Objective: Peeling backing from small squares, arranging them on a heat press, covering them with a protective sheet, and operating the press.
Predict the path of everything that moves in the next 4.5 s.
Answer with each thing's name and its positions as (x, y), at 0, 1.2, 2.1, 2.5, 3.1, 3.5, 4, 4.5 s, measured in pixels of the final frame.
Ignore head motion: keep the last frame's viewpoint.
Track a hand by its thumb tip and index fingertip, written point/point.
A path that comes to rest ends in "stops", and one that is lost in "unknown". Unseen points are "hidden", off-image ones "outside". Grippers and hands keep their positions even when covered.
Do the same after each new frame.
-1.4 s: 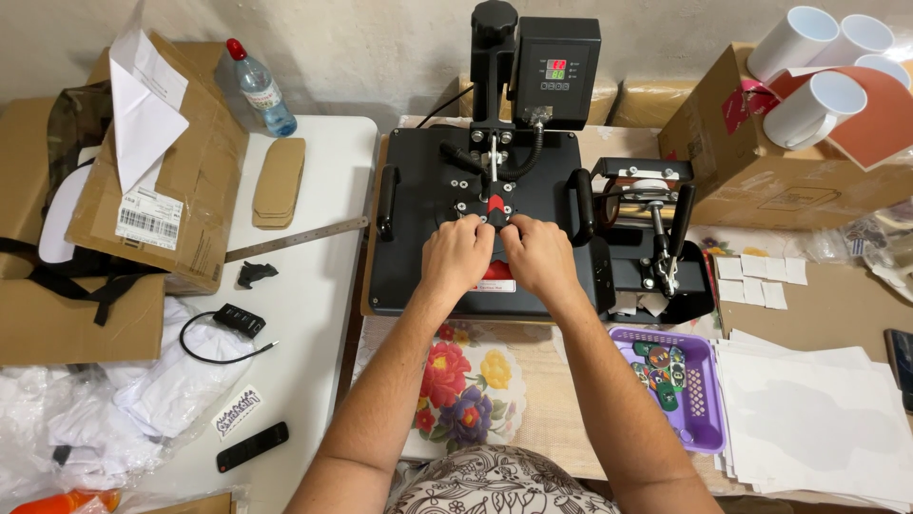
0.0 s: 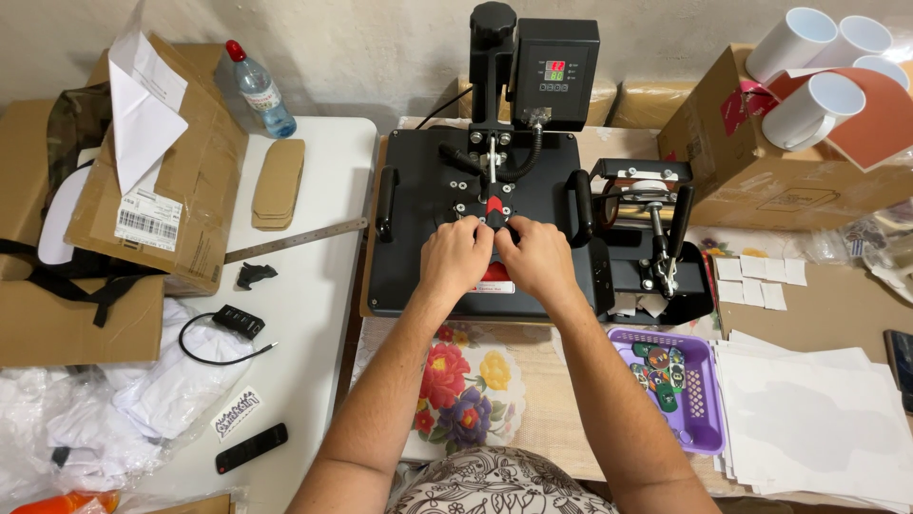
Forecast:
right hand: (502, 232)/(509, 227) (502, 232)/(508, 227) (502, 234)/(506, 230) (502, 232)/(508, 227) (502, 233)/(509, 228) (503, 233)/(509, 228) (503, 234)/(510, 229) (492, 254)/(492, 243)

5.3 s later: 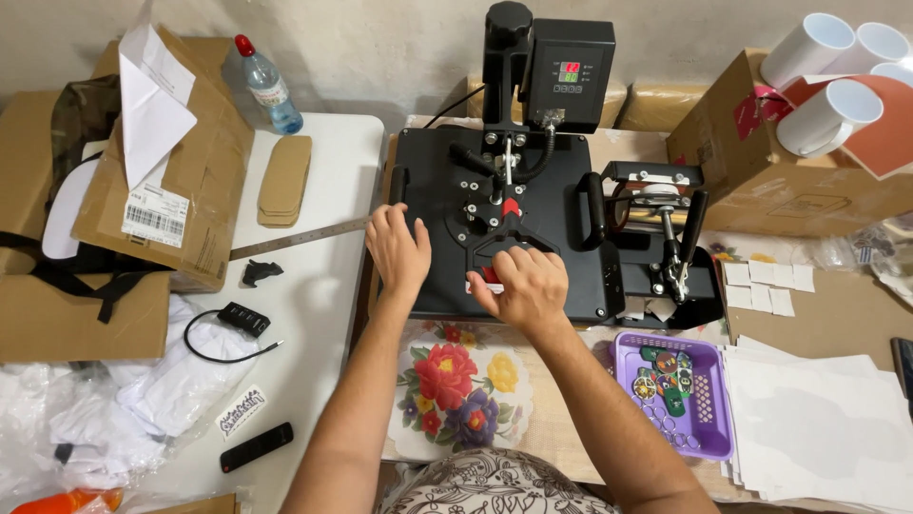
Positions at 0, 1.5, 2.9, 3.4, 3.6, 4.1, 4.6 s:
left hand: (418, 223)/(407, 211) (414, 201)/(399, 167) (411, 195)/(397, 191) (410, 194)/(396, 191) (411, 195)/(397, 192) (412, 190)/(398, 192) (405, 182)/(398, 192)

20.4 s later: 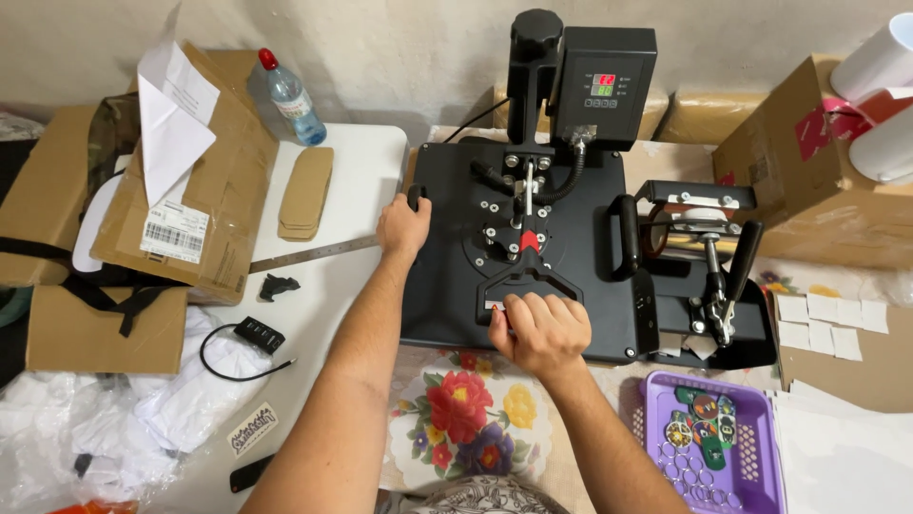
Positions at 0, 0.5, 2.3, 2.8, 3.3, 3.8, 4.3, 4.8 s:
black and red heat press lever: (529, 273) (526, 270) hidden hidden (549, 62) (549, 62) (537, 63) (462, 54)
black heat press upper platen: (519, 247) (519, 247) (517, 236) (516, 233) (510, 235) (510, 239) (494, 238) (419, 203)
left hand: (420, 198)/(409, 206) (417, 197)/(407, 206) (415, 194)/(406, 201) (416, 195)/(410, 206) (412, 193)/(404, 204) (413, 193)/(403, 200) (504, 258)/(502, 258) (520, 275)/(513, 251)

